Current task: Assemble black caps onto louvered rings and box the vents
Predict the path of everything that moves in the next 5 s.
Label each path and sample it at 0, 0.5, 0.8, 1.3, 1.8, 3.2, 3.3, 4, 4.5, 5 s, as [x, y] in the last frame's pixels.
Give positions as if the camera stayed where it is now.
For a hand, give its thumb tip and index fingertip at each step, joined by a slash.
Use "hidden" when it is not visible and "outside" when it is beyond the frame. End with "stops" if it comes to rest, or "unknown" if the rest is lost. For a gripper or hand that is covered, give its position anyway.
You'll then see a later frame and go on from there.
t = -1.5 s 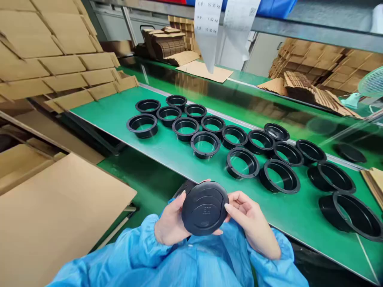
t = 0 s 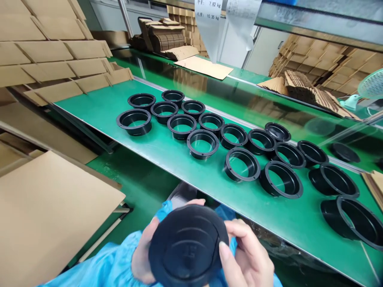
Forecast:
black round louvered vent cap: [189, 247] [190, 240] [199, 218] [198, 215] [199, 217] [197, 217] [197, 219] [192, 210] [203, 213] [201, 219]
right hand: [222, 240]/[220, 232] [226, 228]/[221, 222] [220, 221]/[222, 204] [204, 231]/[201, 210] [201, 224]/[201, 202] [190, 236]/[183, 216] [189, 246]/[176, 230] [214, 225]/[217, 209] [223, 213]/[222, 205] [220, 224]/[222, 212]

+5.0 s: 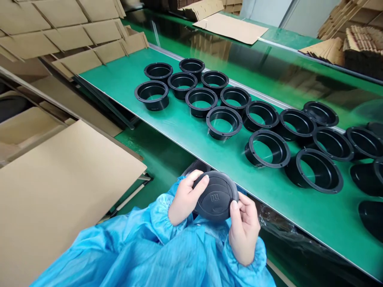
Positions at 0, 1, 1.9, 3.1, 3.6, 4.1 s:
black round louvered vent cap: [215, 196] [228, 201] [219, 215] [214, 193] [216, 191] [234, 195]
left hand: [208, 177]/[210, 181] [224, 199]/[221, 187] [214, 184]/[230, 193] [202, 175]/[218, 164] [204, 173]/[219, 165] [224, 176]/[232, 163]
right hand: [234, 203]/[236, 192] [250, 197]/[246, 190] [242, 193]/[235, 182] [246, 200]/[233, 187] [240, 200]/[230, 184] [208, 222]/[246, 182]

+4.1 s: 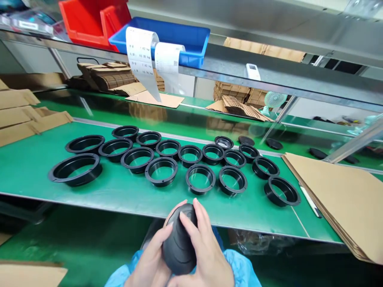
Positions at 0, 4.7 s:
black round louvered vent cap: [246, 141] [235, 135]
right hand: outside/[185, 219] [236, 136]/[236, 139]

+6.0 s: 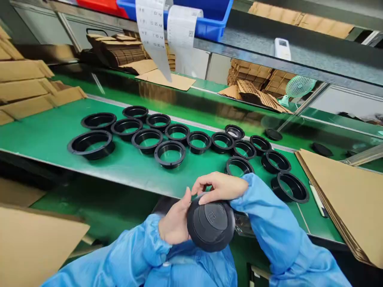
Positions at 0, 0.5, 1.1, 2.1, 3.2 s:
black round louvered vent cap: [211, 223] [181, 214] [175, 212] [174, 207] [170, 165]
left hand: [188, 187]/[213, 200] [161, 203]/[183, 198] [156, 201]/[181, 196] [155, 196]/[181, 193] [131, 196]/[145, 186]
right hand: [199, 206]/[192, 198] [197, 210]/[190, 197] [201, 204]/[188, 194] [196, 204]/[186, 191] [159, 176]/[168, 153]

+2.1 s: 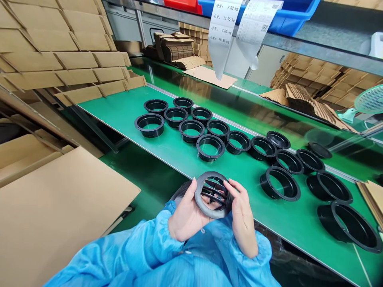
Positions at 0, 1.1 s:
black round louvered vent cap: [214, 195] [208, 155]
left hand: [197, 179]/[222, 184] [178, 173]/[185, 167]
right hand: [236, 199]/[225, 183] [198, 163]/[208, 143]

